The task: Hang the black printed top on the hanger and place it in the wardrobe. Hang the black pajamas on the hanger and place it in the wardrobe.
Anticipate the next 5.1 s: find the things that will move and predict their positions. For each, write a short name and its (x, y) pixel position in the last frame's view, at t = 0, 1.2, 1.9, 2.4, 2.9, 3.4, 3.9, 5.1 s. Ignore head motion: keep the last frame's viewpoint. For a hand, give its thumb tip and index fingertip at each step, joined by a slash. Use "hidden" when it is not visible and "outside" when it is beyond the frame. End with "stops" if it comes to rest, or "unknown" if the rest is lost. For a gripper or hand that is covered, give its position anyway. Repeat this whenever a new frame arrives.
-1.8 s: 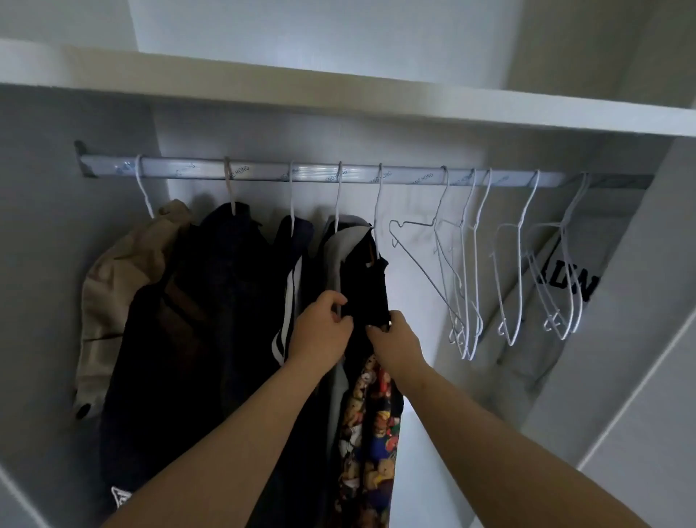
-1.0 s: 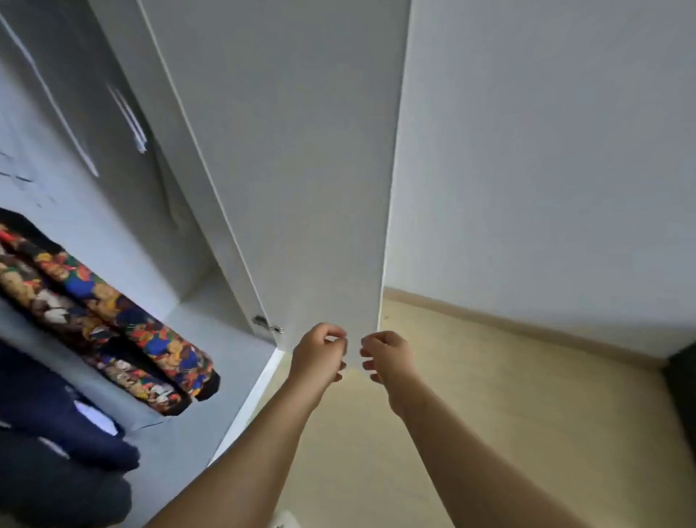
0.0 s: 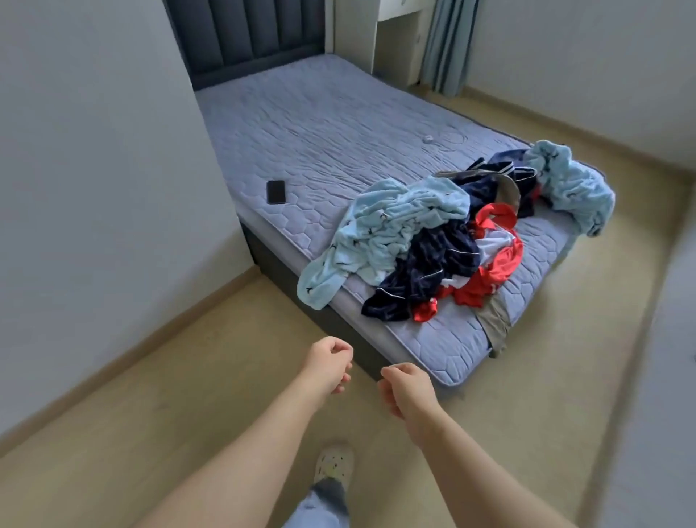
black velvet pajama top: (430, 261) (448, 245) (449, 241) (451, 224) (486, 174) (466, 159) (466, 163) (478, 190)
left hand: (343, 351)/(352, 353) (452, 246)/(433, 234) (431, 231)/(443, 220) (473, 184)/(474, 187) (446, 151)/(459, 154) (470, 84)/(492, 63) (469, 65)/(476, 54) (461, 121)/(457, 116)
right hand: (384, 376)/(380, 379) (477, 250)/(475, 249) (473, 227)/(471, 236) (462, 184)/(456, 184) (505, 106)/(535, 89) (493, 139)/(485, 141) (493, 88)/(487, 84) (457, 106)/(456, 104)

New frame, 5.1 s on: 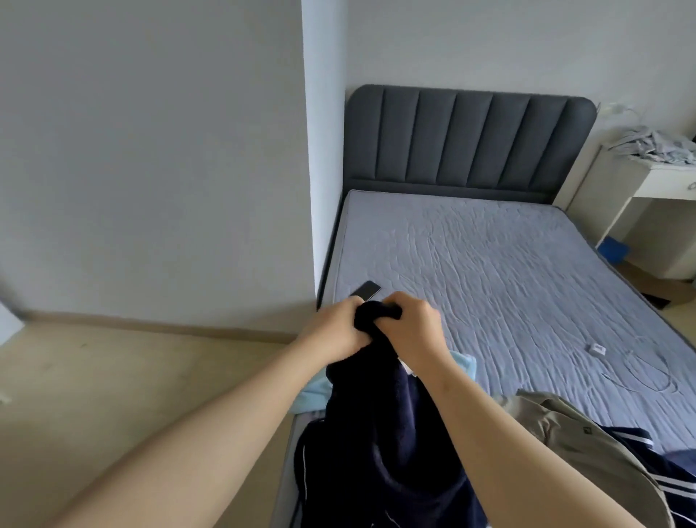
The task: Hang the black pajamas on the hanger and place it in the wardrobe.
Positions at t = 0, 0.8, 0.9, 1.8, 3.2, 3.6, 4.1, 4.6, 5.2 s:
black velvet pajama top: (386, 435) (112, 426) (42, 445) outside outside outside outside outside outside
left hand: (371, 333)/(373, 324) outside outside outside outside outside outside outside outside
right hand: (376, 314)/(373, 311) (174, 334)/(168, 335) (108, 328)/(91, 327) outside outside outside outside outside outside

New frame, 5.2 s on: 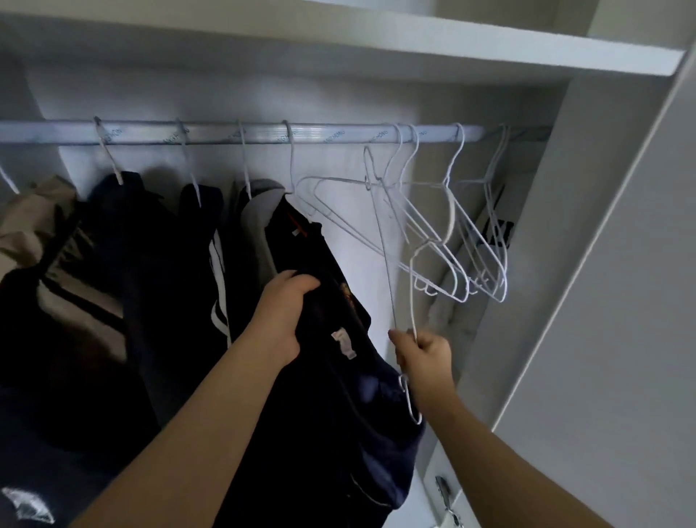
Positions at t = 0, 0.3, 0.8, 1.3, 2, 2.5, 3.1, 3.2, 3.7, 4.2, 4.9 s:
black velvet pajama top: (326, 425) (364, 490) outside outside outside outside outside outside outside outside outside
white wire hanger: (400, 283) (458, 383) outside outside outside outside outside outside outside outside outside
left hand: (320, 281)/(326, 277) (354, 314)/(362, 308) (333, 495)/(323, 471) outside/(301, 518) outside outside unknown
right hand: (387, 335)/(404, 359) (430, 345)/(463, 367) outside outside outside outside outside outside outside outside outside

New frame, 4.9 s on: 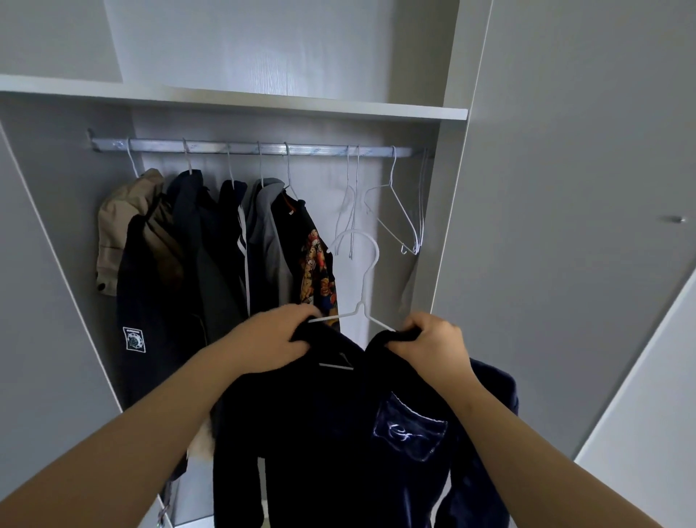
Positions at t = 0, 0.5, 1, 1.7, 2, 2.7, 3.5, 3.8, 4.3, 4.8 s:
black top with colorful printed sleeves: (310, 261) (310, 261) (310, 261) (310, 261) (310, 261) (310, 261) (306, 281) (301, 267) (270, 259) (256, 243)
black velvet pajama top: (348, 435) (347, 432) (343, 440) (333, 435) (318, 417) (349, 444) (396, 351) (357, 301) (306, 289) (289, 279)
white wire hanger: (357, 330) (349, 315) (361, 318) (334, 321) (324, 294) (378, 323) (397, 296) (372, 269) (324, 276) (304, 251)
left hand: (311, 340)/(324, 317) (325, 289)/(319, 302) (313, 307)/(296, 322) (319, 292)/(290, 314) (308, 267)/(275, 292) (335, 305)/(333, 311) (310, 253)/(319, 251) (316, 238)/(326, 228) (277, 239)/(283, 230) (271, 230)/(279, 232)
right hand: (389, 342)/(405, 342) (440, 334)/(446, 326) (432, 320)/(429, 315) (450, 348)/(445, 341) (439, 329)/(430, 323) (387, 316)/(419, 334) (413, 319)/(412, 316) (387, 294)/(386, 291) (337, 299)/(333, 294) (318, 268)/(311, 261)

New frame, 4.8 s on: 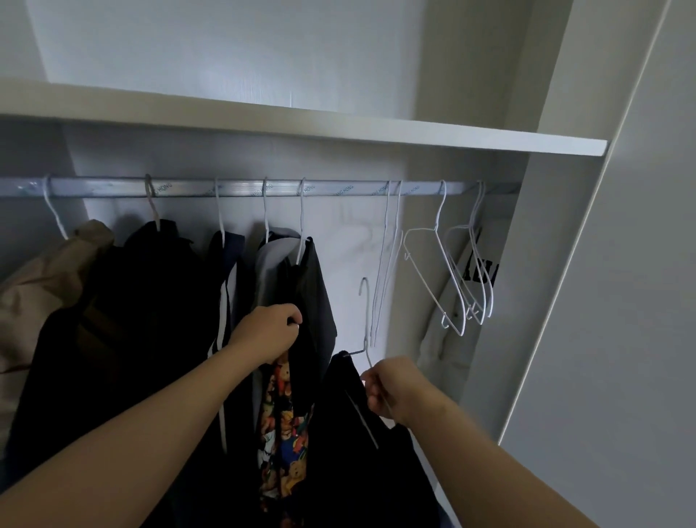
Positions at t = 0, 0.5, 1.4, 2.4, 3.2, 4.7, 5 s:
black top with colorful printed sleeves: (294, 386) (316, 371) (316, 311) (320, 378) outside hidden hidden
black velvet pajama top: (364, 463) (377, 425) (360, 305) (362, 387) outside hidden hidden
white wire hanger: (367, 376) (378, 330) (348, 239) (338, 255) hidden hidden hidden
left hand: (294, 320)/(304, 320) (325, 301)/(325, 296) (325, 278)/(325, 275) (328, 330)/(326, 327) outside unknown
right hand: (375, 384)/(370, 381) (386, 347)/(376, 340) (349, 253)/(345, 249) (379, 337)/(371, 337) outside unknown

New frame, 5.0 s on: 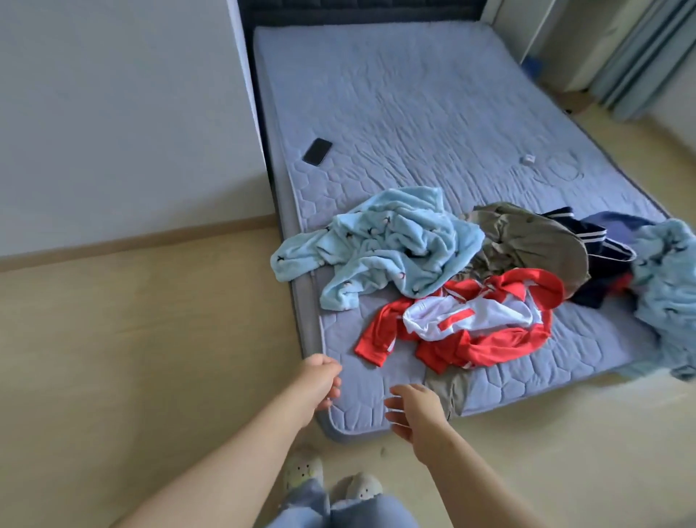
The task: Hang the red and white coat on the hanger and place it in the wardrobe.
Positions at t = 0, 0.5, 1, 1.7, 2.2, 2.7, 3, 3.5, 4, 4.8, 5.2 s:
red and white coat: (473, 318) (473, 318) (480, 315) (481, 315) (438, 328) (428, 348) (422, 361) (418, 326) (406, 237) outside hidden
left hand: (337, 365)/(339, 367) (448, 322)/(454, 322) (486, 309)/(479, 300) (455, 293)/(459, 289) (387, 330)/(388, 321) (419, 316)/(412, 302) (420, 317)/(421, 315) (413, 276)/(410, 267) (370, 149)/(367, 126) unknown
right hand: (393, 395)/(390, 393) (510, 342)/(514, 336) (538, 324)/(536, 322) (518, 314)/(520, 322) (465, 324)/(460, 313) (462, 315)/(471, 309) (430, 319)/(443, 318) (436, 286)/(439, 279) (408, 136)/(410, 124) unknown

